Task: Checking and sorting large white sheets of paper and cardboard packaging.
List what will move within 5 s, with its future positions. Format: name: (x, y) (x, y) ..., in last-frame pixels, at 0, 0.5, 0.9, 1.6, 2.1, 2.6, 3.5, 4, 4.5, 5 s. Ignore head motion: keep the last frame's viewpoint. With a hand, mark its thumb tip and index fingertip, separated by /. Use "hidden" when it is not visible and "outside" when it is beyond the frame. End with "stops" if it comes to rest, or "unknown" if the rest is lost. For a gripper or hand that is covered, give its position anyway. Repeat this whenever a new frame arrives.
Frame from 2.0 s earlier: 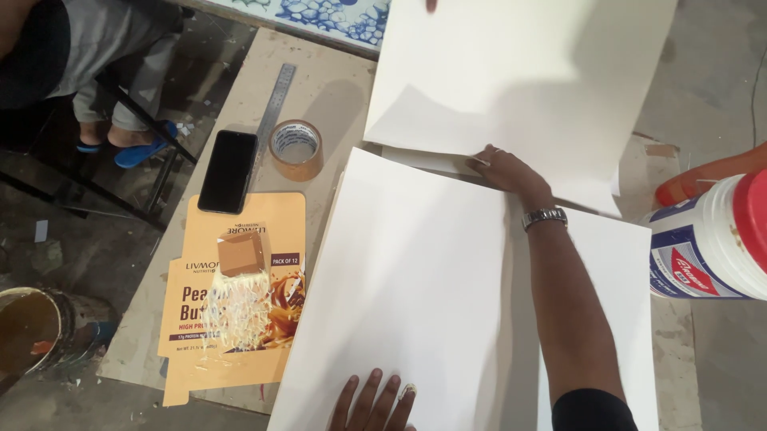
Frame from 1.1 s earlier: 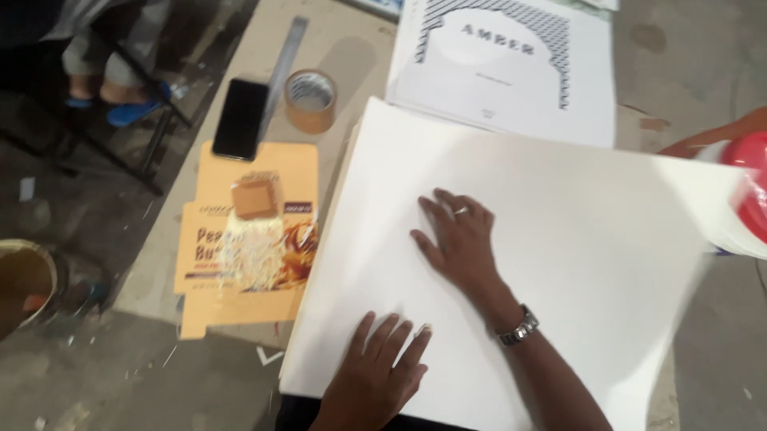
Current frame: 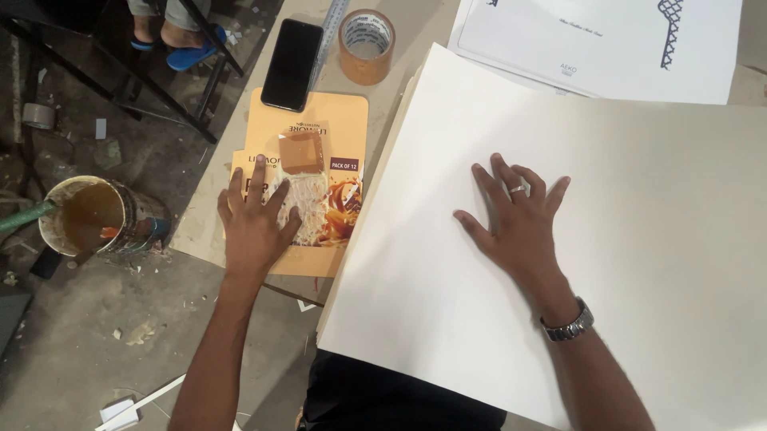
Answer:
left hand: (293, 211)/(284, 186) (288, 216)/(283, 204) (252, 227)/(263, 209) (418, 82)/(419, 47) (413, 84)/(405, 36) (413, 80)/(406, 33) (407, 81)/(416, 61) (406, 65)/(420, 48) (372, 146)/(387, 135) (323, 311)/(336, 298)

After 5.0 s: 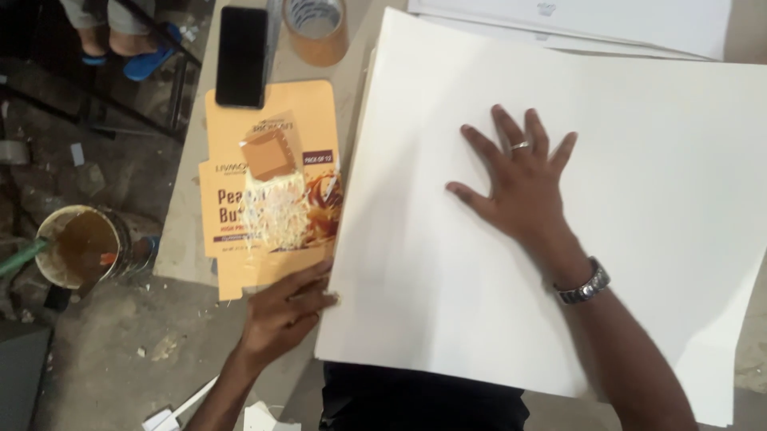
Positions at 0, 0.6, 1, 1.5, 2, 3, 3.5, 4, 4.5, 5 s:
left hand: (321, 310)/(330, 297) (311, 329)/(327, 327) (328, 373)/(294, 319) (322, 311)/(329, 293) (304, 378)/(319, 363) (327, 116)/(366, 88) (349, 48)/(384, 29) (357, 102)/(371, 107) (353, 204)/(352, 198) (330, 331)/(367, 334)

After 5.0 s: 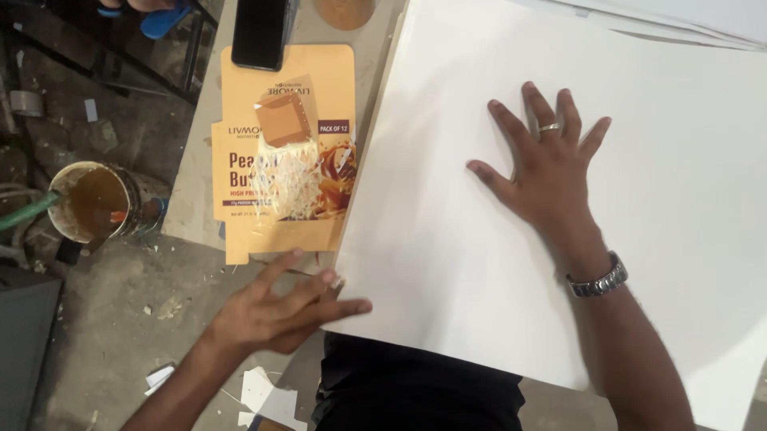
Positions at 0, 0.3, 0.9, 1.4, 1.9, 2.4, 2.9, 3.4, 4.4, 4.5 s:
large white paper sheet: (557, 192) (557, 192) (557, 192) (562, 214) (577, 117) outside outside outside outside outside
left hand: (333, 299)/(371, 303) (312, 358)/(324, 360) (313, 344)/(330, 322) (407, 351)/(435, 294) (461, 405)/(486, 382) (463, 308)/(459, 250) (462, 315)/(450, 267) (461, 312)/(450, 264) (468, 308)/(455, 254) (471, 305)/(458, 248)
right hand: (470, 170)/(495, 111) (471, 173)/(495, 115) (474, 175)/(495, 119) (494, 235)/(490, 173) (508, 285)/(497, 229) outside outside outside outside (501, 9)/outside

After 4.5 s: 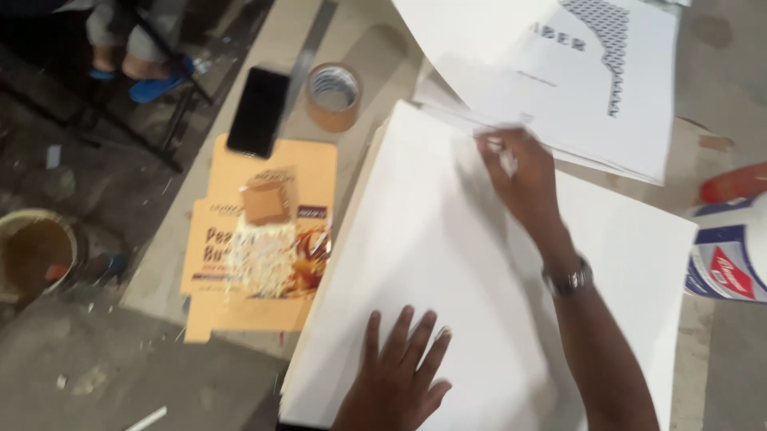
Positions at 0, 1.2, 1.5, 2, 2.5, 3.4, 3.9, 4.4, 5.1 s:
small brown taped scraper card: (265, 202) (271, 197) (266, 207) (239, 229) (246, 239) (213, 231) (223, 203) (254, 216) (228, 228)
left hand: (449, 387)/(440, 332) (273, 184)/(283, 137) (268, 210)/(286, 169) (243, 232)/(227, 192) (235, 245)/(215, 203) (211, 215)/(168, 182) (230, 184)/(199, 161) (263, 210)/(272, 178) (230, 234)/(239, 208)
right hand: (481, 146)/(481, 136) (451, 236)/(449, 206) (451, 236)/(450, 206) (452, 236)/(450, 205) (452, 235)/(450, 205) (364, 235)/(366, 221) (313, 195)/(331, 196) (314, 191)/(329, 192) (319, 190)/(328, 189)

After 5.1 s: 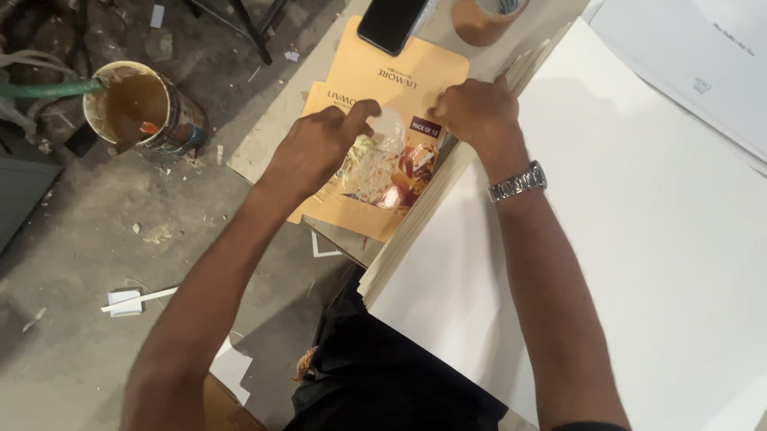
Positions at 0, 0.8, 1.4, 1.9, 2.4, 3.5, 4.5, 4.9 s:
small brown taped scraper card: (357, 128) (373, 112) (360, 178) (348, 135) (365, 152) (351, 133) (330, 104) (374, 86)
left hand: (351, 136)/(372, 110) (380, 108)/(380, 80) (345, 199)/(348, 168) (337, 132)/(316, 58) (343, 162)/(365, 115) (349, 137)/(336, 78) (332, 91)/(310, 40) (363, 69)/(365, 51)

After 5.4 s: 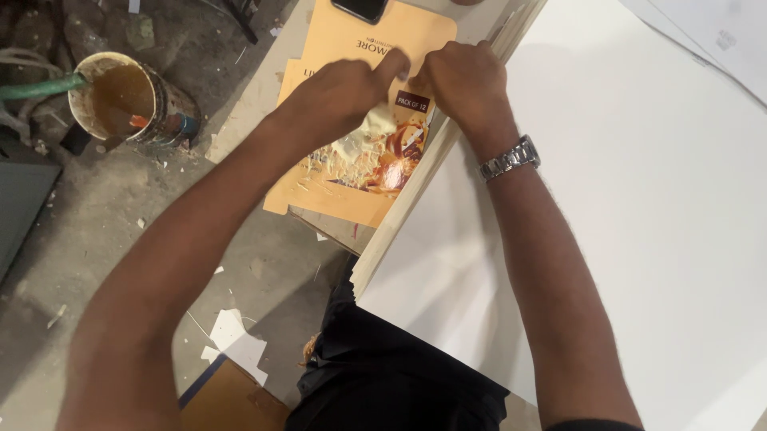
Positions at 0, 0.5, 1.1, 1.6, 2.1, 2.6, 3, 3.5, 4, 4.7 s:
small brown taped scraper card: (376, 105) (352, 107) (346, 110) (337, 106) (352, 104) (360, 90) stops
left hand: (364, 87)/(398, 66) (338, 81)/(367, 59) (325, 94)/(341, 65) (331, 97)/(342, 62) (330, 92)/(344, 35) (342, 64)/(367, 19) (353, 190)/(357, 155) (358, 196)/(360, 168) (369, 191)/(371, 159) (423, 251)/(417, 172)
right hand: (417, 83)/(436, 87) (417, 82)/(441, 86) (432, 87)/(434, 82) (424, 101)/(433, 88) (435, 93)/(436, 83) (420, 90)/(432, 90) (436, 51)/(424, 50) (542, 125)/(542, 112) (514, 153)/(533, 115) (660, 141)/(692, 116)

